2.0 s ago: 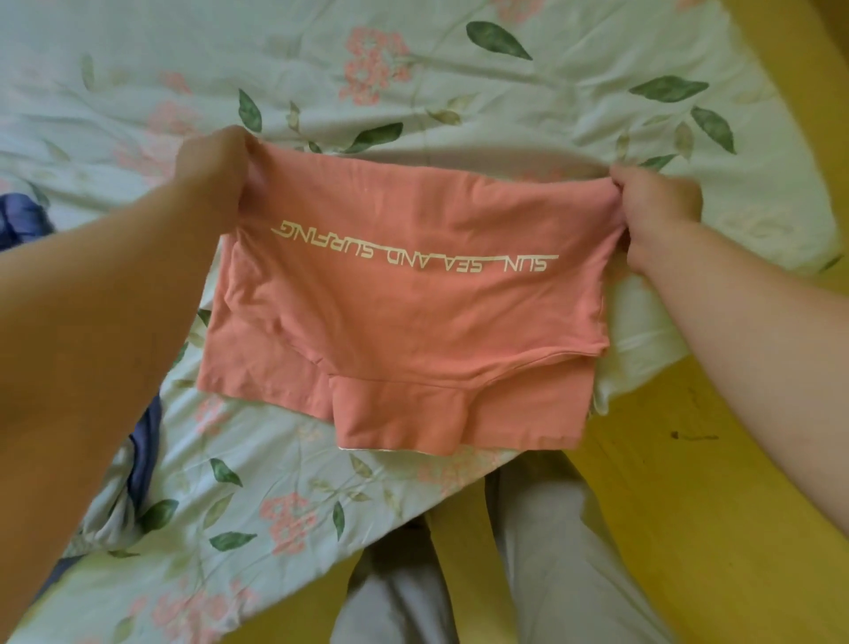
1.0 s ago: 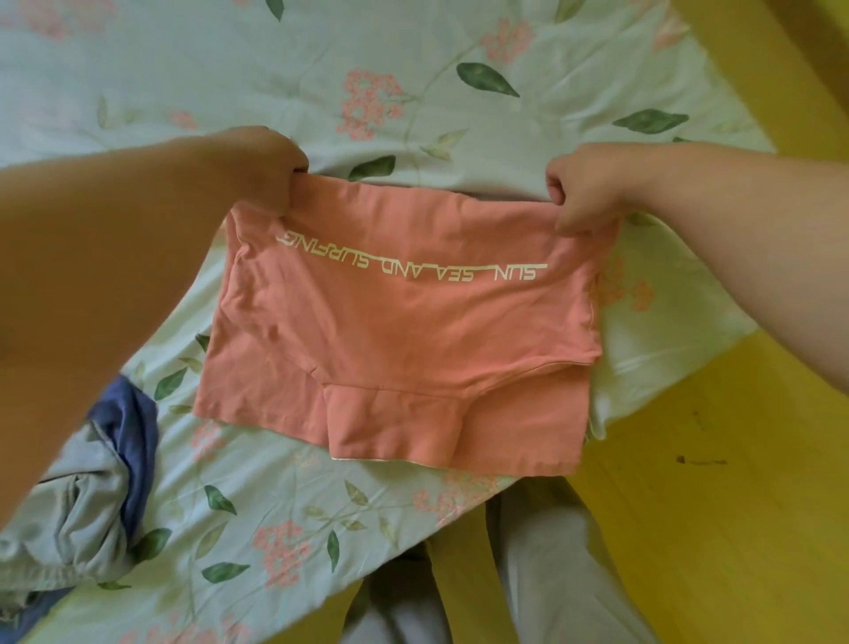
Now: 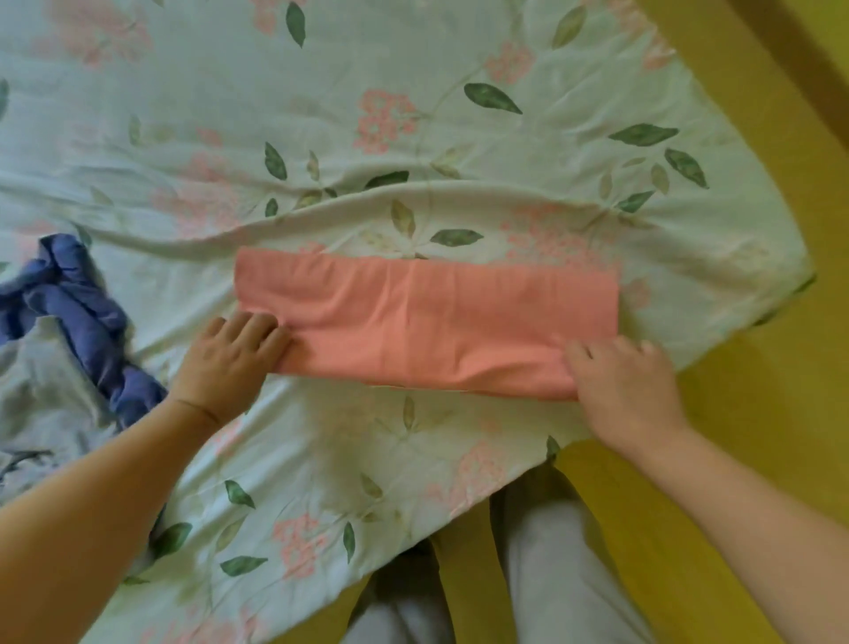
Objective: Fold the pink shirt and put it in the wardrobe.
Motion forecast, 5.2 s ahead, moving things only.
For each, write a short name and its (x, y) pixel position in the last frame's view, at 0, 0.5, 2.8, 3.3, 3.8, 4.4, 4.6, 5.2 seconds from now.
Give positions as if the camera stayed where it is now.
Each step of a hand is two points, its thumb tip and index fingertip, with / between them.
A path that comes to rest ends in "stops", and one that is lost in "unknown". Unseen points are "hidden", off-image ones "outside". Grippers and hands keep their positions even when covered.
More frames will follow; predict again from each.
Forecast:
pink shirt: (427, 325) (420, 332) (393, 353) (384, 349) (395, 347) (406, 389) (407, 508) hidden
left hand: (261, 351)/(276, 330) (384, 332)/(395, 281) unknown
right hand: (604, 388)/(587, 364) (503, 317)/(508, 284) (298, 381)/(324, 319) (427, 300)/(456, 266) (425, 322)/(437, 295) (433, 375)/(464, 309) (469, 503)/(488, 384) unknown

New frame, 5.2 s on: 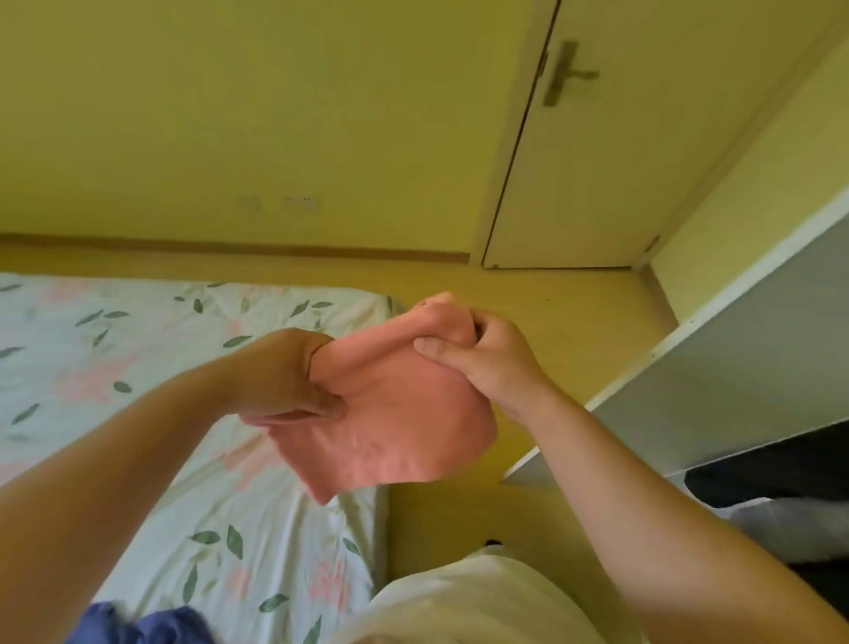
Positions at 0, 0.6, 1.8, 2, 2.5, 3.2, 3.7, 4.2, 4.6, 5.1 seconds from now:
pink shirt: (385, 405) outside hidden hidden hidden hidden hidden hidden hidden hidden
left hand: (336, 417)/(340, 376) outside unknown
right hand: (416, 344)/(431, 320) outside unknown

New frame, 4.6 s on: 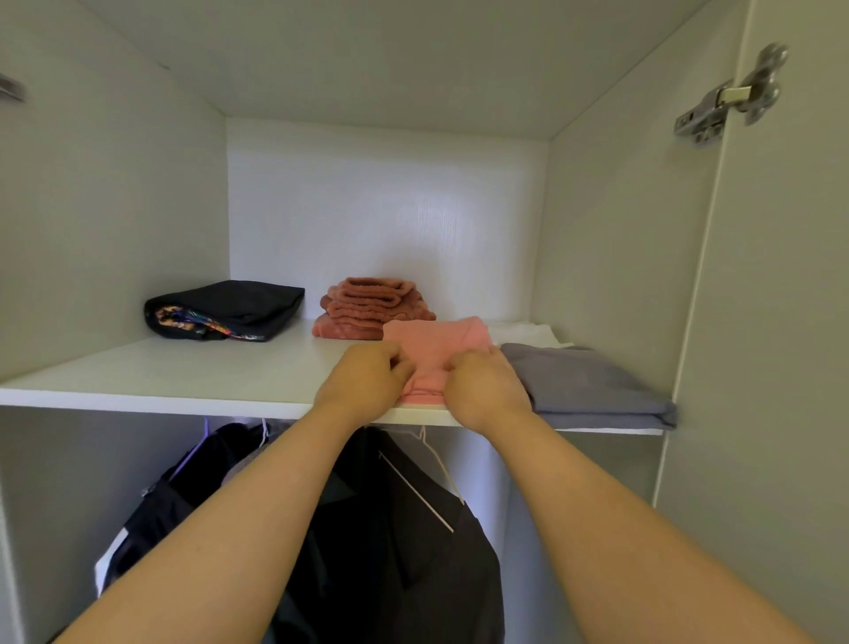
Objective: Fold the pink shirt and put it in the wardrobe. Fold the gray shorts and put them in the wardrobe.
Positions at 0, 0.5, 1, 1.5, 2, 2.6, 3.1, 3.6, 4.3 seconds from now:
pink shirt: (431, 359) (445, 377) hidden hidden hidden hidden hidden hidden hidden
left hand: (410, 361)/(395, 383) (322, 493)/(332, 524) outside unknown
right hand: (465, 375)/(452, 376) (414, 492)/(413, 543) outside unknown

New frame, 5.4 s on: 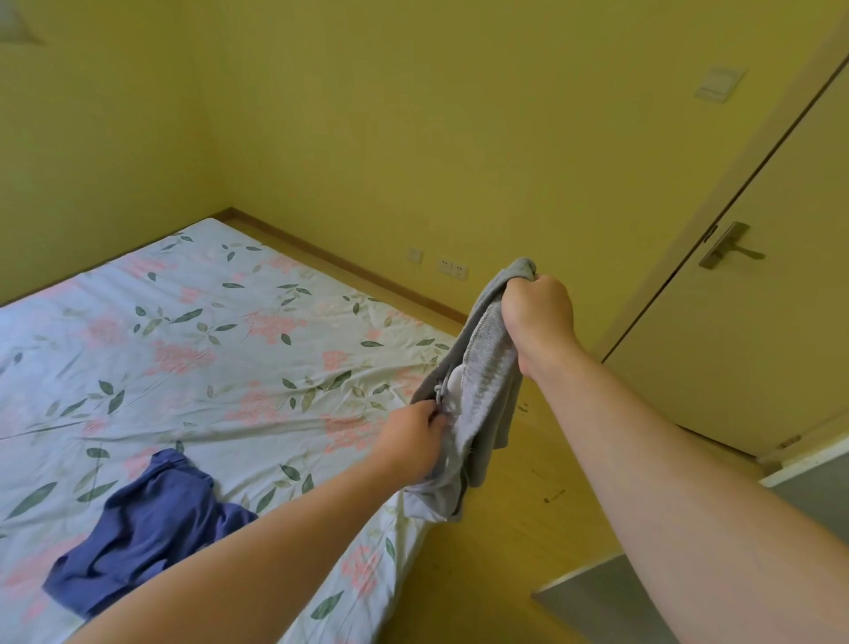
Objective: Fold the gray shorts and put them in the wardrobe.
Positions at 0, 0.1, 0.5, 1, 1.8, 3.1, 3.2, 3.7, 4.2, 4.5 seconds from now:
gray shorts: (471, 392) (469, 392) (458, 410) (432, 408) (381, 369) (403, 364) (398, 366) (382, 384) (383, 363) (393, 372)
left hand: (441, 410)/(437, 423) (431, 448)/(431, 417) (460, 332)/(438, 299) (468, 262)/(482, 253) (244, 193)/(252, 209) (280, 281)/(290, 265) (284, 264)/(288, 259) (265, 225)/(266, 232) (237, 215)/(234, 235) (262, 252)/(264, 251)
right hand: (522, 290)/(507, 298) (522, 295)/(508, 298) (493, 297)/(488, 309) (494, 339)/(507, 322) (496, 305)/(503, 313) (537, 325)/(554, 291) (549, 304)/(573, 279) (520, 319)/(516, 298) (543, 318)/(550, 326) (558, 325)/(573, 324)

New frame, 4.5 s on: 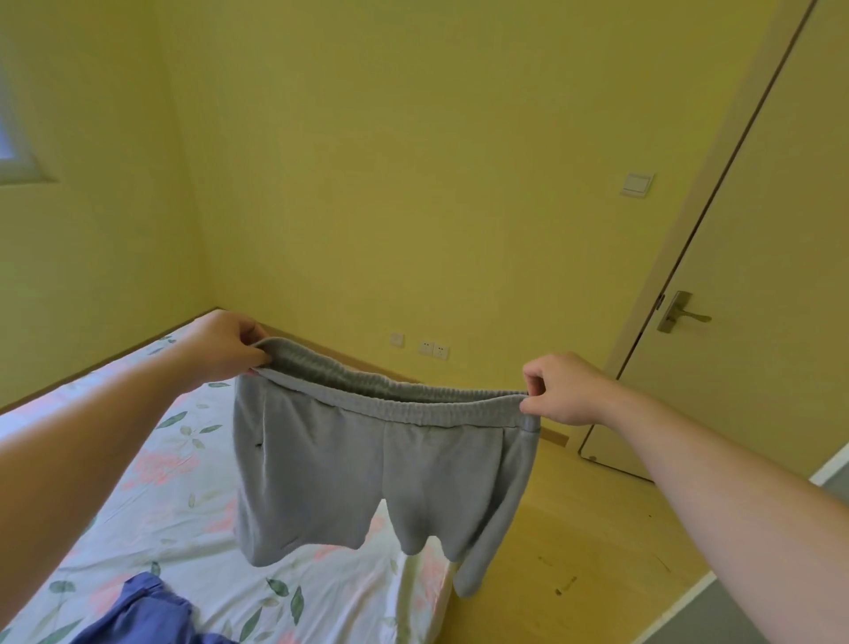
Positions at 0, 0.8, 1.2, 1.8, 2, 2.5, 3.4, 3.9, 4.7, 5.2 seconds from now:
gray shorts: (385, 462) (415, 467) (392, 458) (434, 469) (423, 465) (398, 445) (410, 498) (416, 501) (421, 481) (450, 487)
left hand: (262, 361)/(264, 360) (295, 390)/(298, 384) (237, 402)/(246, 382) (444, 335)/(451, 321) (449, 346)/(439, 328) (469, 335)/(465, 322) (398, 388)/(396, 378) (395, 396)/(381, 385) (371, 386)/(370, 357) (383, 418)/(389, 396)
right hand: (528, 404)/(539, 403) (555, 391)/(522, 385) (578, 410)/(555, 405) (453, 332)/(445, 332) (469, 350)/(445, 347) (417, 452)/(476, 447) (476, 524)/(514, 505) (454, 522)/(511, 514) (450, 412)/(463, 403) (438, 421)/(450, 410)

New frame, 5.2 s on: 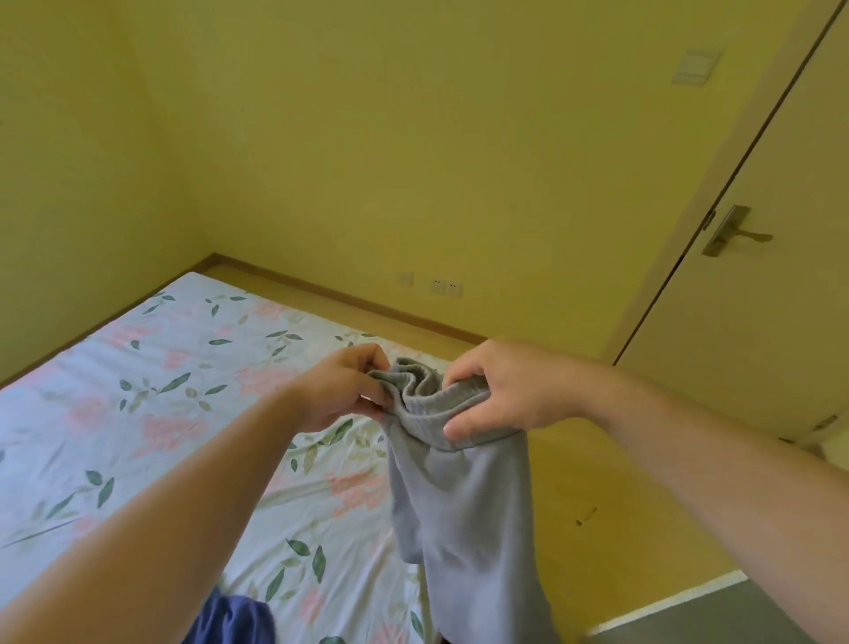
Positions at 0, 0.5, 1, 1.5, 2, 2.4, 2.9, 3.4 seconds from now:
gray shorts: (467, 505) (466, 369) (471, 324) (481, 331) (488, 334) (484, 341) (471, 346) (461, 356)
left hand: (380, 408)/(385, 382) (431, 365)/(454, 321) (432, 336)/(438, 298) (427, 330)/(413, 326) (419, 351)/(420, 344) (409, 340)/(412, 340) (403, 313)/(389, 317) (408, 304)/(410, 305)
right hand: (446, 429)/(462, 411) (477, 348)/(493, 339) (485, 303)/(501, 293) (486, 297)/(501, 287) (480, 293)/(499, 280) (481, 292)/(501, 279) (493, 320)/(507, 305) (473, 321)/(485, 314)

